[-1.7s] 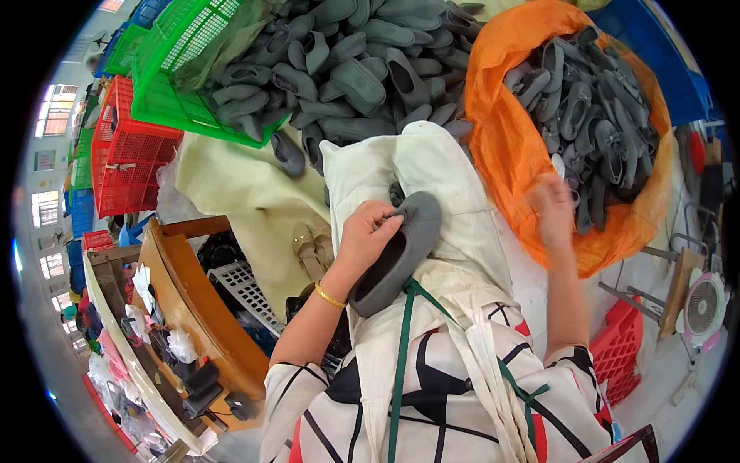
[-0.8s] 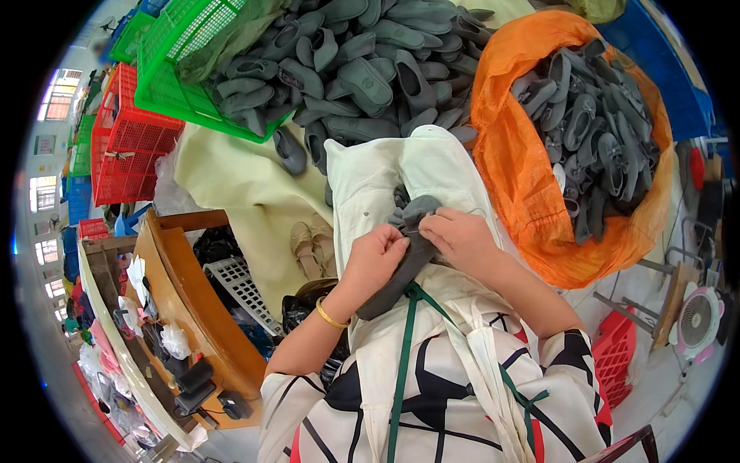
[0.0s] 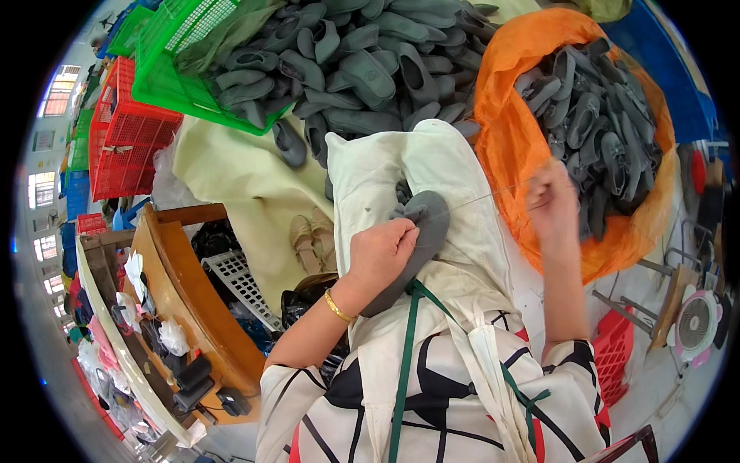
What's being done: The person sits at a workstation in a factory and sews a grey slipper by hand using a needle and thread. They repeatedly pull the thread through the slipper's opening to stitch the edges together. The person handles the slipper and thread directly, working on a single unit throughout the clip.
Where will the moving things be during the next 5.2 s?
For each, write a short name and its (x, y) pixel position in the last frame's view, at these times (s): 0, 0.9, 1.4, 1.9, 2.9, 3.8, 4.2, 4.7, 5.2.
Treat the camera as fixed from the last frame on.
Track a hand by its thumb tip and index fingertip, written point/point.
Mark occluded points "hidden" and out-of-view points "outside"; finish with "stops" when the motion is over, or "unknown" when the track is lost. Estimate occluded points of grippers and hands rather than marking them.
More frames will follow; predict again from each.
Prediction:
sewing needle with thread: (530, 189) (617, 167) (464, 203) (445, 210) hidden hidden hidden hidden hidden
small metal scissors: hidden hidden hidden hidden (426, 217) (423, 216) (446, 223) (430, 268) (430, 268)
left hand: (414, 234)/(410, 230) (418, 220)/(413, 220) (411, 215)/(406, 212) (409, 206)/(406, 205) (411, 208)/(412, 212) (410, 209)/(411, 212) (417, 228)/(416, 229) (421, 248)/(428, 236) (424, 261)/(427, 259)
right hand: (552, 167)/(547, 168) (657, 166)/(652, 164) (478, 210)/(475, 204) (409, 293)/(435, 277) (430, 223)/(445, 218) (426, 222)/(441, 219) (444, 237)/(451, 225) (541, 208)/(539, 209) (585, 214)/(579, 208)

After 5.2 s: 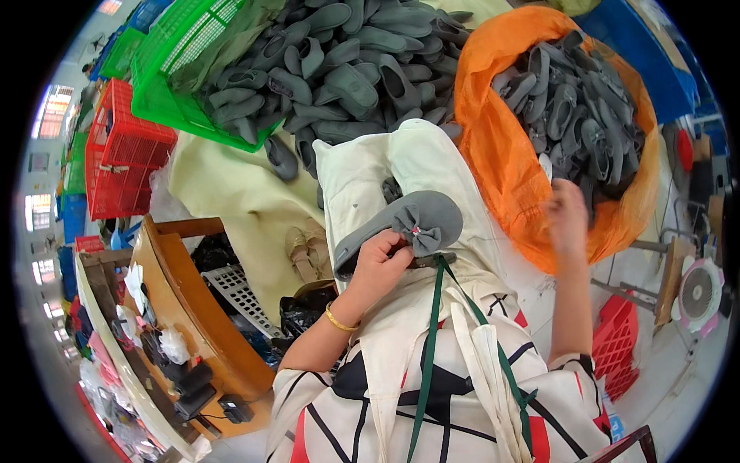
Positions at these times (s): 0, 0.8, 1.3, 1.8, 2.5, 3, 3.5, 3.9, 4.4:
grey slipper: (400, 229) (398, 244) (631, 75) hidden hidden hidden hidden hidden hidden
grey fabric bow: hidden hidden hidden (392, 189) (381, 219) (403, 222) (414, 230) (400, 233) (409, 258)
sewing needle with thread: hidden hidden (410, 235) (460, 198) (397, 215) (416, 208) (586, 166) (430, 196) (417, 248)
left hand: (415, 248)/(418, 246) (413, 268)/(418, 249) (403, 236)/(407, 230) (391, 197)/(381, 196) (367, 210)/(368, 220) (400, 229)/(405, 217) (405, 226)/(413, 222) (394, 240)/(392, 225) (400, 264)/(397, 248)
right hand: (569, 194)/(563, 189) (434, 244)/(442, 243) (606, 151)/(588, 146) (466, 194)/(461, 200) (403, 243)/(403, 215) (422, 215)/(418, 210) (627, 159)/(613, 139) (452, 213)/(435, 203) (430, 250)/(423, 247)

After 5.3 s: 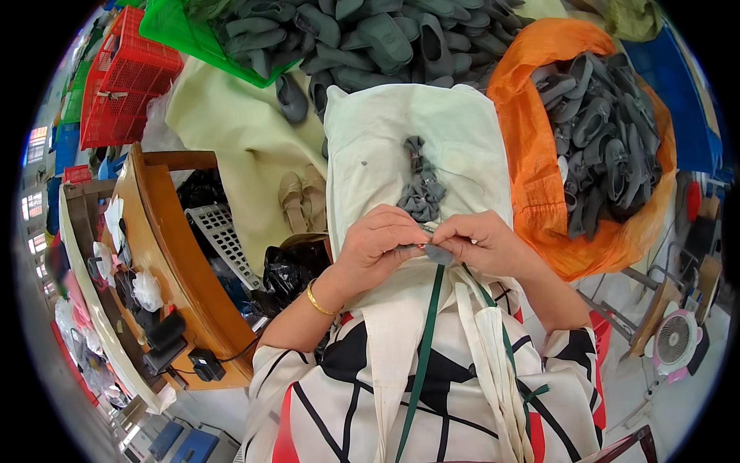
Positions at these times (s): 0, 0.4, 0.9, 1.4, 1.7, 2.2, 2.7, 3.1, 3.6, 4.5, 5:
grey fabric bow: (430, 249) (426, 241) (409, 226) (391, 197) (380, 179) (417, 173) (433, 179) (436, 184) (426, 178) (465, 110) (463, 105)
sewing needle with thread: (430, 235) (430, 228) (425, 219) (490, 184) (619, 164) (489, 78) (571, 47) (610, 60) hidden hidden hidden
left hand: (420, 252)/(426, 236) (420, 249)/(424, 234) (422, 235)/(422, 222) (399, 200)/(398, 188) (378, 183)/(376, 175) (415, 178)/(416, 168) (426, 189)/(428, 175) (431, 194)/(432, 180) (419, 184)/(419, 172) (301, 114)/(298, 112) (305, 117)/(304, 117)
right hand: (442, 246)/(436, 244) (443, 242)/(434, 230) (432, 223)/(435, 213) (505, 168)/(507, 180) (651, 170)/(648, 177) (544, 152)/(556, 87) (625, 193)/(649, 93) (659, 226)/(687, 131) unknown

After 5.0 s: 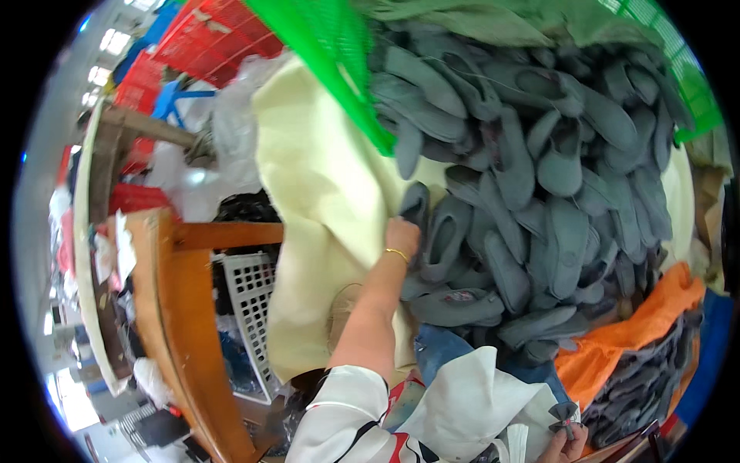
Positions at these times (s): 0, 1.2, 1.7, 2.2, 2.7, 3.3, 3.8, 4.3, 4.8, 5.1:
grey slipper: (414, 211) outside outside outside outside outside outside outside outside outside
grey fabric bow: (564, 419) outside outside outside outside outside outside outside outside hidden
left hand: (412, 234)/(409, 230) outside outside outside/(466, 454) outside/(474, 455) outside outside outside/(468, 461) (467, 462)/(469, 459) outside
right hand: (564, 431)/(570, 422) outside outside outside outside outside outside outside outside outside

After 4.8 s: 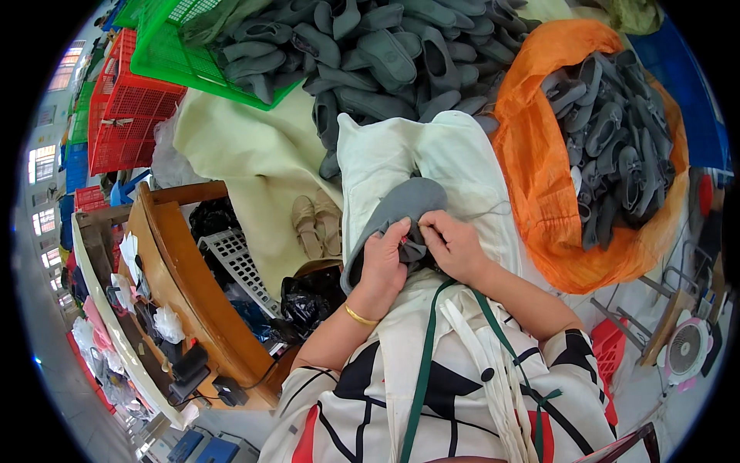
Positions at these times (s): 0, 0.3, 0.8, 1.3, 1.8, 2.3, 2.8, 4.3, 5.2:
grey slipper: (391, 220) (383, 233) (391, 196) (427, 213) (425, 221) (428, 222) (425, 221) (422, 219) (417, 220)
grey fabric bow: (409, 244) hidden hidden hidden hidden (433, 246) (428, 241) (418, 241) (432, 245)
sewing needle with thread: (419, 223) hidden hidden hidden (613, 211) (558, 205) (443, 233) (427, 249) (441, 251)
left hand: (403, 220)/(406, 218) (420, 227)/(430, 229) (448, 222)/(442, 211) (436, 239)/(438, 218) (442, 241)/(421, 232) (449, 260)/(434, 233) (427, 254)/(424, 243) (406, 241)/(417, 244) (430, 254)/(429, 247)
right hand: (426, 230)/(425, 224) (426, 219)/(428, 213) (451, 205)/(456, 206) (496, 182)/(500, 199) (637, 200)/(631, 207) (563, 196)/(565, 193) (448, 238)/(449, 233) (440, 257)/(434, 253) (441, 254)/(444, 259)

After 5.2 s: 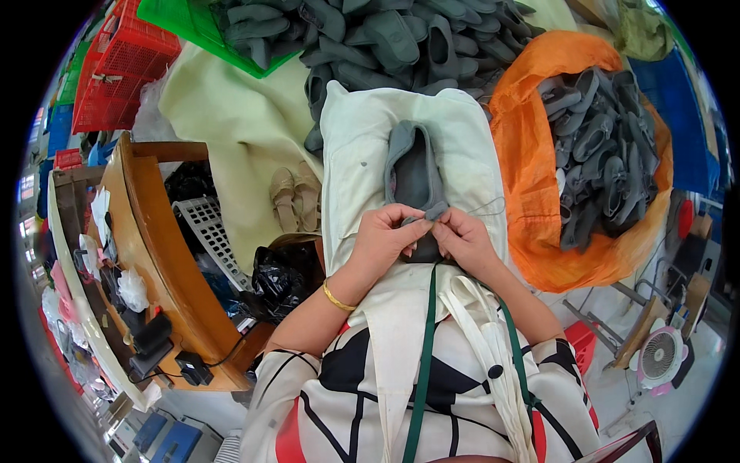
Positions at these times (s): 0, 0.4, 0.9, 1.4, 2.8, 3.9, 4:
grey fabric bow: (425, 216) (424, 216) (427, 215) (426, 216) (403, 233) (410, 232) (411, 232)
sewing needle with thread: (435, 223) (435, 223) (439, 223) (437, 223) (423, 211) (631, 187) (632, 184)
left hand: (424, 225)/(423, 218) (428, 227)/(424, 216) (428, 226)/(425, 217) (428, 225)/(425, 219) (416, 237)/(415, 228) (404, 241)/(407, 230) (403, 241)/(406, 229)
right hand: (434, 227)/(436, 233) (436, 225)/(437, 229) (444, 231)/(437, 229) (440, 227)/(434, 212) (431, 209)/(438, 208) (652, 188)/(650, 196) (656, 188)/(653, 194)

